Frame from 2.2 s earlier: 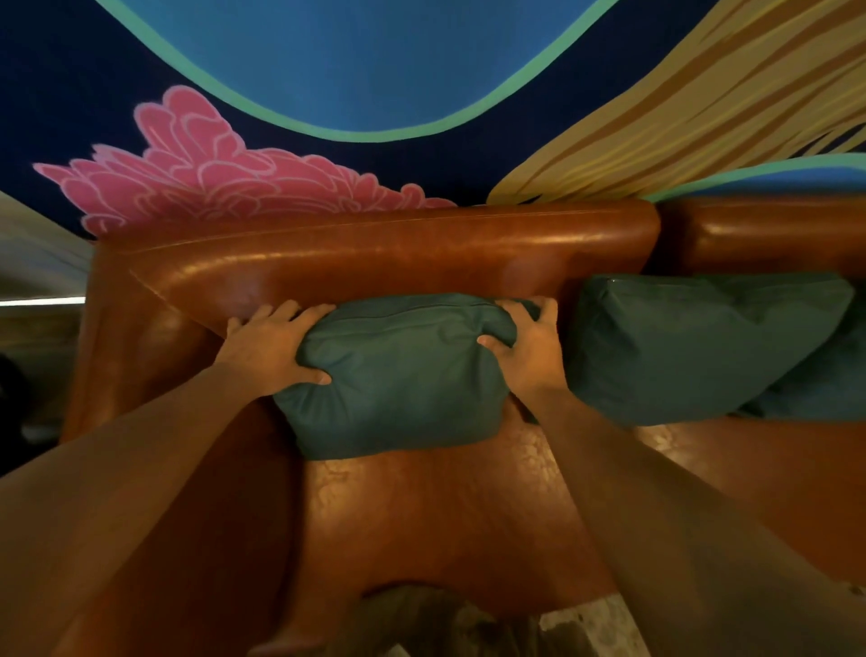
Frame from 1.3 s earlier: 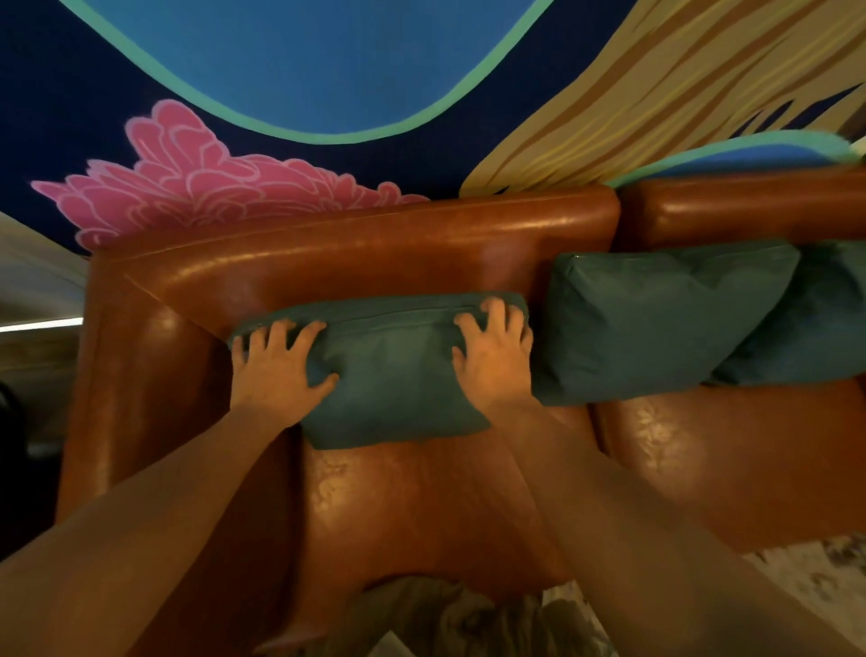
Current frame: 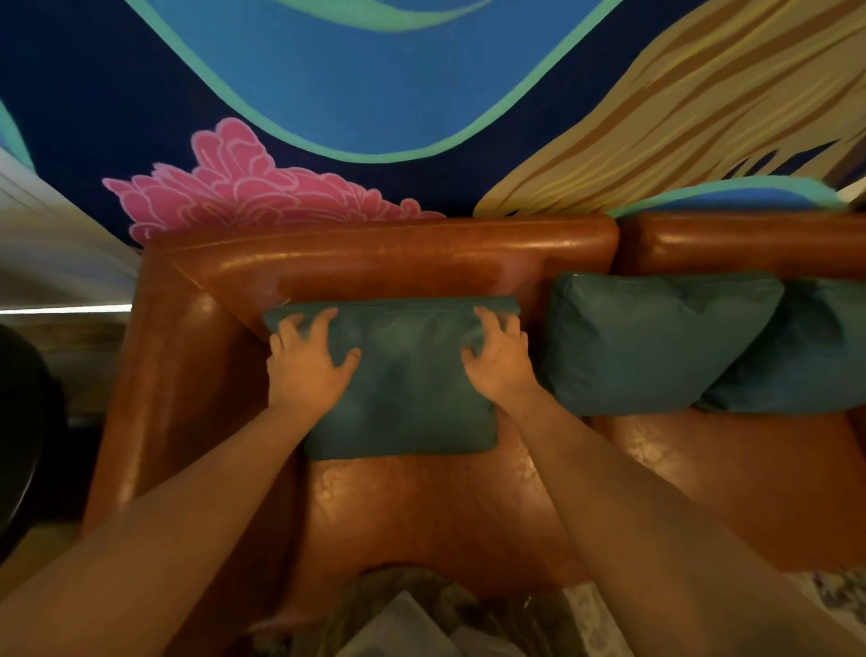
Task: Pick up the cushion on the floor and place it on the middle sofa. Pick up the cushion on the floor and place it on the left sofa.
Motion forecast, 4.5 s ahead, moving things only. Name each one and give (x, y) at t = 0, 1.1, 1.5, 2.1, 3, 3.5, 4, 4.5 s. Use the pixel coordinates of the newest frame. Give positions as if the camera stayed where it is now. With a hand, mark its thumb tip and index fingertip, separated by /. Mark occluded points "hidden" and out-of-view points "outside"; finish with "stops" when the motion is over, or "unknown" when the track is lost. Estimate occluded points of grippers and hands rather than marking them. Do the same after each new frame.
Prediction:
left hand: (358, 354)/(330, 313) (591, 618)/(511, 567) outside outside outside outside outside outside
right hand: (464, 349)/(477, 309) (626, 553)/(607, 464) outside outside outside outside outside outside

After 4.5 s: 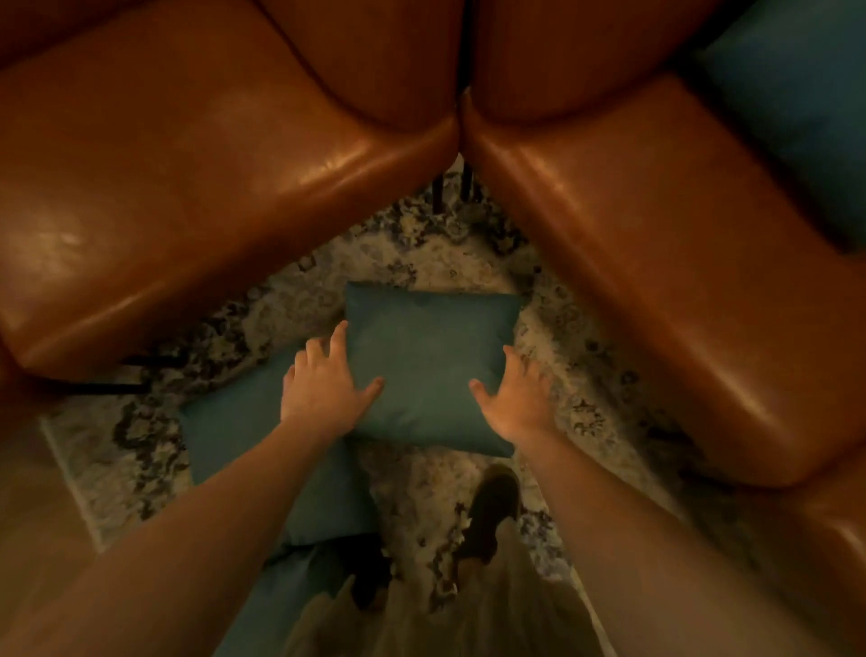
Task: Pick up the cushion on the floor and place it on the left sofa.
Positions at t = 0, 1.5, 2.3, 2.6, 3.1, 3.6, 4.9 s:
teal square cushion: (429, 366) (415, 328) (79, 128) outside outside outside outside
left hand: (382, 376)/(336, 318) (319, 295)/(271, 306) unknown
right hand: (472, 378)/(510, 344) (472, 314)/(533, 302) unknown

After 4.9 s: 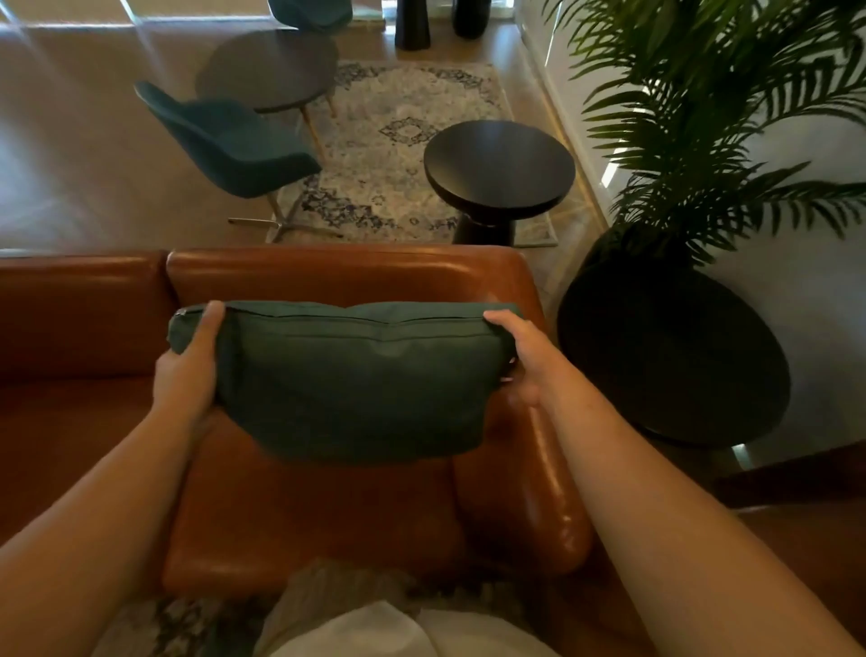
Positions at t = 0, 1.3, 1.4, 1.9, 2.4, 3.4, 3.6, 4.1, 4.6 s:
teal square cushion: (355, 377) (354, 351) stops
left hand: (214, 302)/(217, 331) (287, 293)/(253, 303) (290, 292)/(250, 301) (305, 318)/(272, 317) (357, 331)/(339, 302) (415, 454)/(371, 405) (382, 515)/(335, 459) outside outside
right hand: (476, 313)/(486, 323) (408, 314)/(453, 303) (407, 320)/(453, 301) (392, 324)/(433, 307) (391, 333)/(435, 299) (469, 430)/(488, 364) (451, 483)/(468, 408) outside/(367, 637) outside

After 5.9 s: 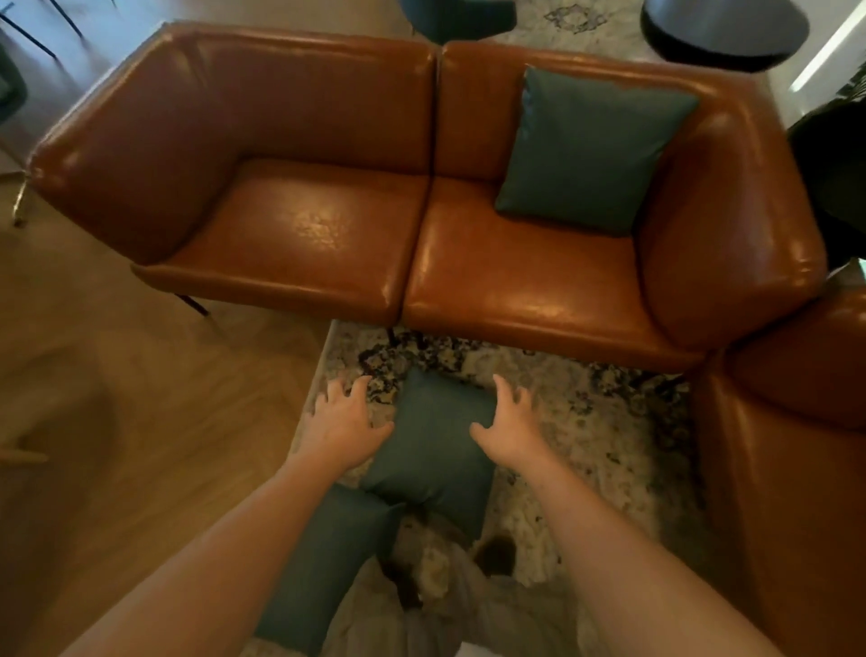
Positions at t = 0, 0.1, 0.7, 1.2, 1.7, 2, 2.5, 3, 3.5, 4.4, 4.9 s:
teal square cushion: (436, 447) (436, 447) (436, 447) (441, 449) (444, 427) (442, 398) (419, 344) (419, 298) (496, 266) (440, 148) (414, 122)
left hand: (393, 419)/(365, 371) (397, 410)/(372, 368) (411, 444)/(388, 418) (420, 431)/(393, 431) (424, 414)/(409, 412) (408, 382)/(392, 382) (338, 358)/(322, 358) (306, 285)/(259, 281) (419, 139)/(349, 95) outside/(355, 11) outside
right hand: (470, 421)/(496, 373) (471, 416)/(496, 373) (475, 447)/(504, 428) (463, 450)/(497, 443) (483, 426)/(498, 432) (482, 391)/(490, 403) (478, 321)/(492, 317) (481, 273)/(521, 253) (544, 215)/(576, 195) (525, 126)/(541, 118) (478, 74)/(512, 51)

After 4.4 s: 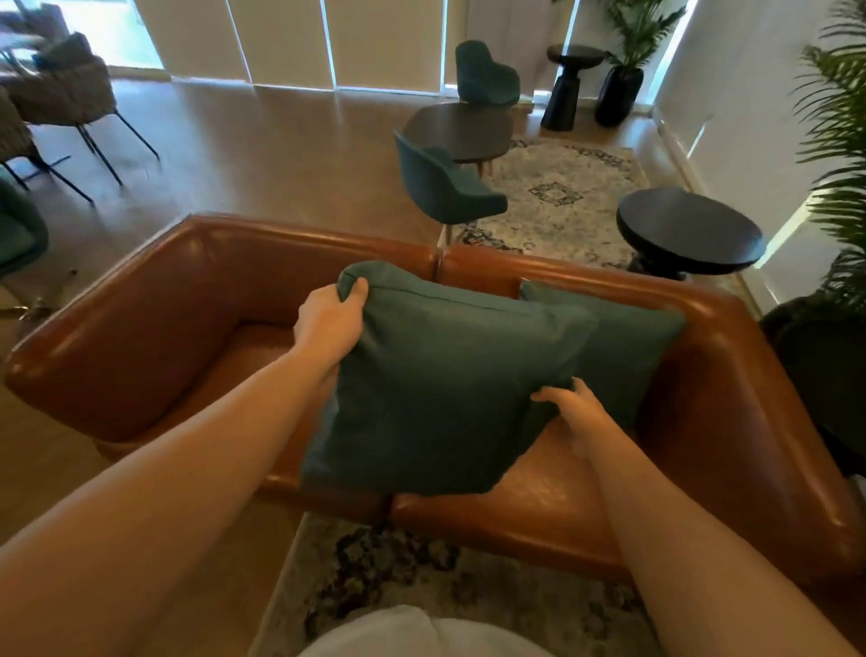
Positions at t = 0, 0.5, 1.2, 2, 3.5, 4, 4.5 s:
teal square cushion: (440, 386) (413, 329) (435, 283) (397, 281) (468, 246) (486, 258) (416, 283)
left hand: (361, 275)/(361, 303) (394, 237)/(390, 255) (388, 213)/(390, 224) (414, 205)/(404, 215) (453, 177)/(457, 213) (446, 229)/(482, 189) (405, 248)/(407, 237)
right hand: (532, 398)/(547, 382) (480, 321)/(513, 296) (520, 295)/(545, 288) (415, 239)/(424, 236) (462, 227)/(478, 217) (512, 230)/(498, 220) (459, 264)/(463, 237)

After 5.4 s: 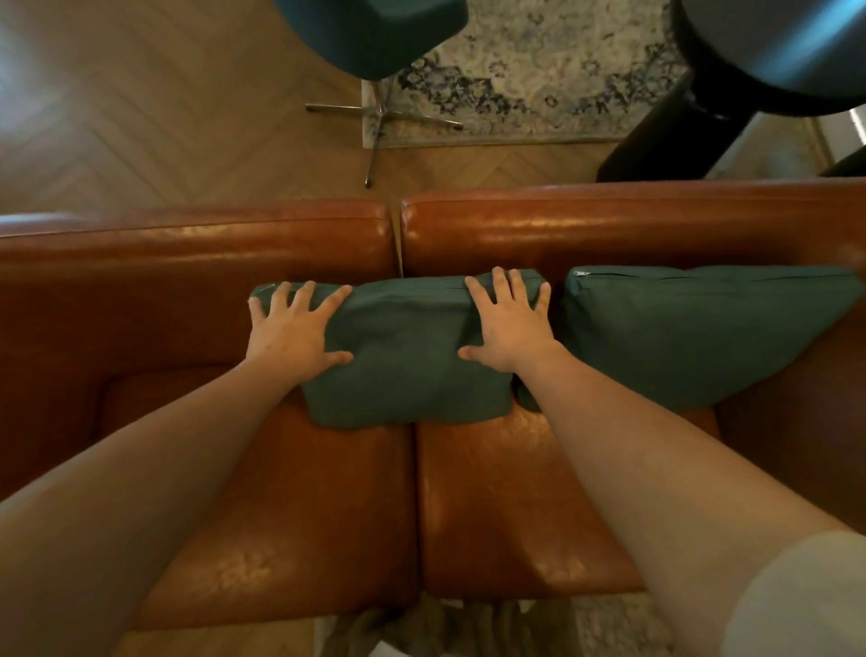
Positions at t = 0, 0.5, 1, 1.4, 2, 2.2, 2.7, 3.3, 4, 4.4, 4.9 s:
left hand: (358, 351)/(345, 278) (369, 371)/(360, 286) (394, 469)/(374, 346) (505, 622)/(453, 486) outside outside outside outside outside outside outside
right hand: (459, 349)/(473, 272) (460, 361)/(473, 280) (463, 441)/(483, 336) (567, 564)/(568, 439) outside outside outside outside outside outside outside

